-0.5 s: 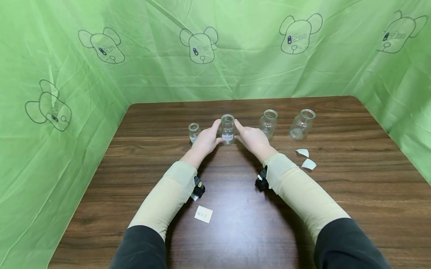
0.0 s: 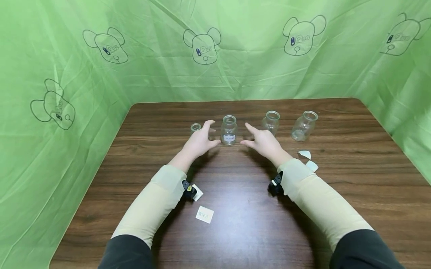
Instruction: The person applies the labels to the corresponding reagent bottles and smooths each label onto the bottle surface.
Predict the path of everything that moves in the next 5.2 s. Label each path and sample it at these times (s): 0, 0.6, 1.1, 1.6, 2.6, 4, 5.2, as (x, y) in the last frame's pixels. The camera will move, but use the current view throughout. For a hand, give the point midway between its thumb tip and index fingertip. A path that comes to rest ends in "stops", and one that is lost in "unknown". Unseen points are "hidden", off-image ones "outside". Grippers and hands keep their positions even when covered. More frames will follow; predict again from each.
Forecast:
white handwritten label: (197, 193) (197, 193) (197, 193) (197, 193) (196, 191) (221, 157) (240, 149)
left hand: (216, 131) (209, 142) (202, 158) (192, 170) (193, 190) (216, 156) (236, 147)
right hand: (243, 133) (258, 140) (272, 145) (281, 147) (290, 148) (261, 147) (244, 149)

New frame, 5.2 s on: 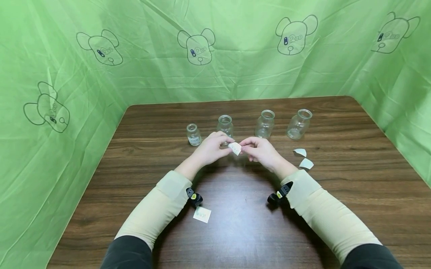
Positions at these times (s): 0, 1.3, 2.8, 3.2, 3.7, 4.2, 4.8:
white handwritten label: (235, 148) (243, 147) (243, 149) (242, 147) (242, 147) (243, 144) (245, 142)
pale label backing paper: hidden hidden (247, 147) (252, 151) (277, 153) (300, 167) (314, 177)
left hand: (232, 146) (242, 147) (238, 147) (235, 146) (234, 145) stops
right hand: (240, 148) (243, 148) (250, 151) (260, 153) (284, 157) (308, 170) (326, 179)

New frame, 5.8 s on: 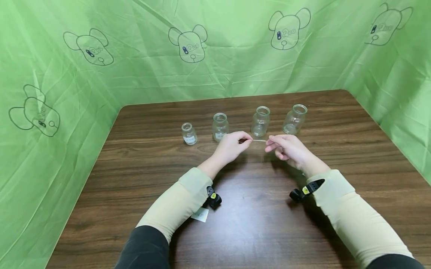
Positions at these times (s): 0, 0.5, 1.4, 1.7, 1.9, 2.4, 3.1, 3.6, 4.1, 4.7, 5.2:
white handwritten label: (259, 140) (262, 143) (263, 134) (263, 131) stops
left hand: (251, 141) (255, 142) (258, 132) (257, 130) (256, 129) (256, 129) (256, 119) (255, 122) (257, 124) stops
right hand: (268, 142) (267, 142) (268, 133) (268, 131) (267, 131) (267, 129) (267, 120) (268, 127) (268, 127) (269, 127) (266, 128)

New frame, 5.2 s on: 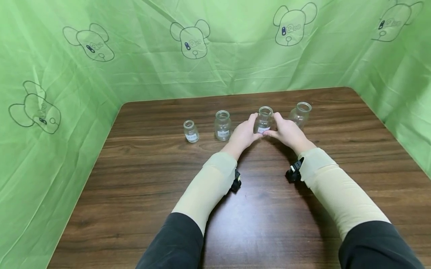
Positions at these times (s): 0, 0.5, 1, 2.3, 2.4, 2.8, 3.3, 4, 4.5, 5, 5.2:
white handwritten label: (202, 213) (202, 213) (202, 213) (202, 213) (202, 213) (202, 213) (202, 213) (200, 210) (202, 175) (210, 164) (213, 159)
left hand: (260, 124) (258, 122) (255, 133) (202, 169) (199, 174) (193, 194) (194, 217) (196, 210) (198, 178) (206, 165) (210, 160)
right hand: (269, 127) (271, 123) (279, 122) (296, 138) (297, 140) (302, 143) (303, 146) (302, 147) (299, 145) (290, 145) (283, 145)

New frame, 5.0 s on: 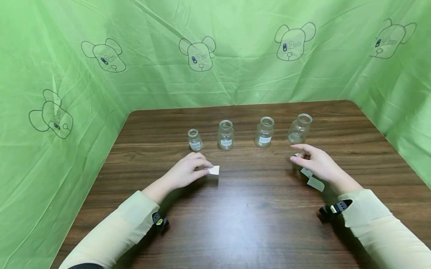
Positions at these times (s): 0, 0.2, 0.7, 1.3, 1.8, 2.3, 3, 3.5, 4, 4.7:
white handwritten label: (213, 170) (217, 166) (231, 157) (244, 151) (248, 150) (252, 149) (250, 149) (250, 149) (250, 145) (245, 145)
pale label backing paper: hidden hidden hidden hidden hidden hidden hidden (253, 149) (265, 148) (300, 157)
left hand: (210, 171) (213, 167) (227, 158) (241, 153) (248, 151) (250, 150) (250, 150) (245, 149) (241, 145) (237, 145)
right hand: (292, 153) (285, 154) (263, 155) (248, 153) (249, 151) (251, 150) (250, 150) (255, 153) (272, 152) (307, 161)

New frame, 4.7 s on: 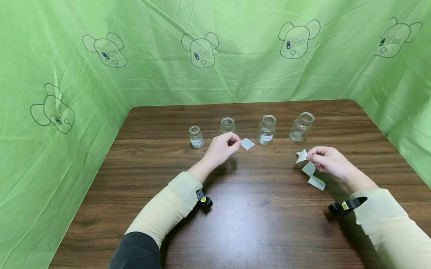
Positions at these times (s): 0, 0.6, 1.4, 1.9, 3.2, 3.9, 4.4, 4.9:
white handwritten label: (247, 143) (247, 142) (254, 142) (268, 146) (289, 140) (293, 140) (293, 142) (294, 147)
pale label backing paper: (302, 156) (329, 168) (329, 175) stops
left hand: (239, 143) (240, 142) (246, 142) (260, 144) (283, 145) (292, 144) stops
right hand: (309, 160) (336, 172) (343, 172) (295, 156) (296, 143) (298, 144) (302, 137) (299, 144)

